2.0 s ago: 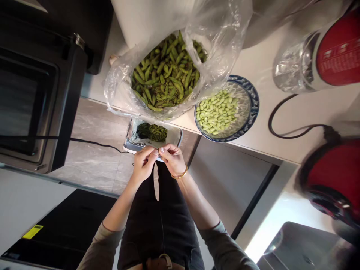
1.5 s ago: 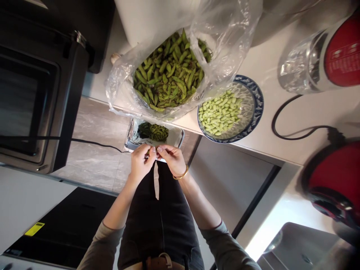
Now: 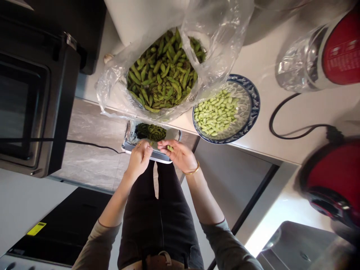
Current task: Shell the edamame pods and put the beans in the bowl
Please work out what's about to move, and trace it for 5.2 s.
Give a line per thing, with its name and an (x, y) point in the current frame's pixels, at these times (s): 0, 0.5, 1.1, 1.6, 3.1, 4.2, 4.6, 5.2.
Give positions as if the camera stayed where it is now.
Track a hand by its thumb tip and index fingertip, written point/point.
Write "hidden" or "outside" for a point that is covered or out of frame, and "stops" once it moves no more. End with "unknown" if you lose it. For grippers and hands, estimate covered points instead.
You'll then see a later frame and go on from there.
green edamame pod: (154, 145) (163, 145) (162, 146) (161, 146) (153, 143) hidden hidden hidden
handful of shelled beans: (170, 149) (170, 152) hidden hidden (161, 149) hidden hidden hidden
left hand: (149, 146)/(151, 153) (161, 149)/(163, 143) (161, 151)/(161, 149) (157, 150)/(157, 159) (152, 146)/(153, 154) (176, 88)/(176, 84) (168, 89)/(172, 83) (168, 103)/(167, 95)
right hand: (174, 140)/(165, 144) (168, 141)/(163, 151) (165, 146)/(161, 150) (162, 146)/(157, 147) (163, 141)/(156, 142) (182, 136)/(184, 135) (160, 150)/(156, 137) (162, 139)/(160, 143)

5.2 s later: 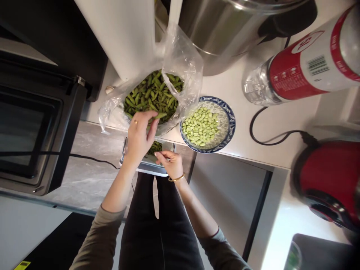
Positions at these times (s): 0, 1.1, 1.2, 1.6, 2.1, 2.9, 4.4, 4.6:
green edamame pod: (160, 116) (154, 163) (154, 162) (154, 162) (148, 159) (147, 160) hidden hidden
left hand: (157, 122)/(157, 115) (154, 164)/(158, 167) (153, 161)/(157, 166) (153, 163)/(155, 168) (145, 163)/(145, 168) (146, 161)/(146, 168) (140, 115)/(141, 110) (141, 117)/(142, 114)
right hand: (156, 152)/(155, 156) (157, 159)/(153, 159) (157, 159)/(153, 159) (156, 156)/(153, 159) (150, 161)/(149, 160) (147, 162)/(149, 162) (160, 155)/(155, 156) (161, 154)/(155, 155)

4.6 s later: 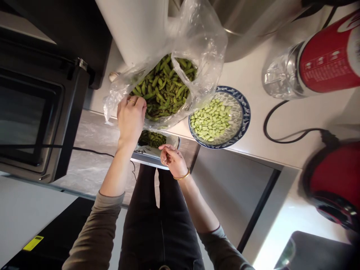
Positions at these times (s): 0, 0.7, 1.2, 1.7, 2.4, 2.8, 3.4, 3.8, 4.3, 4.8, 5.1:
green edamame pod: hidden (161, 155) (158, 158) (156, 157) (158, 157) (154, 160) (153, 159) (152, 162) (154, 161) stops
left hand: (147, 107)/(147, 104) (161, 159)/(160, 152) (157, 160)/(160, 163) (156, 158)/(153, 171) (157, 160)/(157, 163) (153, 160)/(154, 168) (151, 159)/(149, 167) (148, 159)/(148, 168) (153, 161)/(150, 170) (151, 159)/(149, 167) (151, 157)/(150, 164)
right hand: (166, 148)/(160, 149) (163, 148)/(160, 150) (161, 153)/(155, 154) (157, 155)/(154, 158) (160, 152)/(159, 159) (156, 157)/(154, 163) (152, 161)/(152, 157) (151, 165)/(151, 157) (155, 162)/(154, 159) (155, 165)/(154, 157) (160, 157)/(155, 153)

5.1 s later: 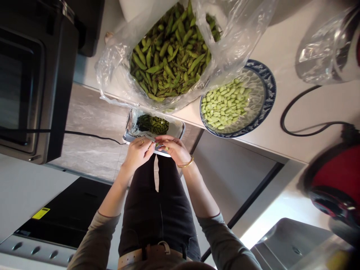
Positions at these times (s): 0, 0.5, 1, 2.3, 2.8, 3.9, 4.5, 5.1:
green edamame pod: (156, 145) hidden hidden (149, 138) (152, 140) (148, 137) hidden hidden
handful of shelled beans: hidden hidden hidden hidden hidden (162, 143) (227, 119) hidden
left hand: (153, 143)/(151, 150) (147, 137)/(149, 139) (144, 137)/(145, 137) (150, 140)/(149, 142) (153, 142)/(150, 148) (148, 140)/(147, 148) (154, 130)/(155, 129) (191, 74)/(193, 69)
right hand: (162, 143)/(157, 139) (162, 136)/(160, 135) (157, 127)/(160, 127) (150, 138)/(151, 138) (153, 137)/(153, 140) (165, 133)/(155, 133) (228, 120)/(242, 95) (212, 122)/(214, 107)

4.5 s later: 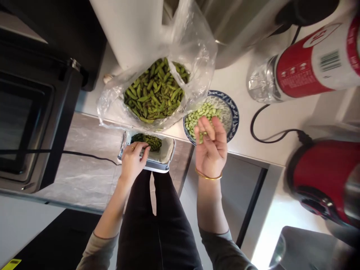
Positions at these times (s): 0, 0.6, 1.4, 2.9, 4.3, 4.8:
green edamame pod: hidden hidden (162, 137) hidden (150, 168) (151, 164)
green edamame pod: hidden hidden (166, 132) hidden (152, 155) (151, 154)
left hand: (148, 147)/(148, 147) (173, 102)/(175, 99) (157, 137)/(159, 135) (159, 165)/(160, 169) (150, 168)/(159, 162) (147, 163)/(155, 168)
right hand: (205, 136)/(211, 117) (193, 139)/(192, 127) (169, 140)/(167, 133) (158, 152)/(151, 154) (153, 167)/(150, 158) (151, 166)/(148, 157)

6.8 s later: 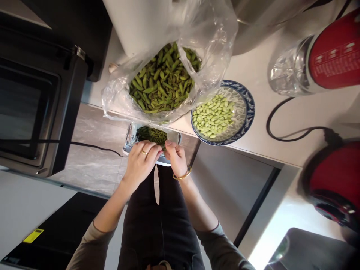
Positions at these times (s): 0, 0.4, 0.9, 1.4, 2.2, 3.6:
green edamame pod: (163, 148) (158, 152) (164, 153) (163, 149) (160, 156) hidden
left hand: (160, 151)/(161, 149) (157, 156)/(156, 155) (164, 159)/(162, 163) (159, 152)/(162, 150) (158, 157)/(158, 164) (142, 103)/(144, 102)
right hand: (168, 141)/(170, 154) (160, 148)/(166, 160) (166, 142)/(165, 153) (167, 142)/(171, 157) (160, 151)/(164, 164) (168, 137)/(165, 134)

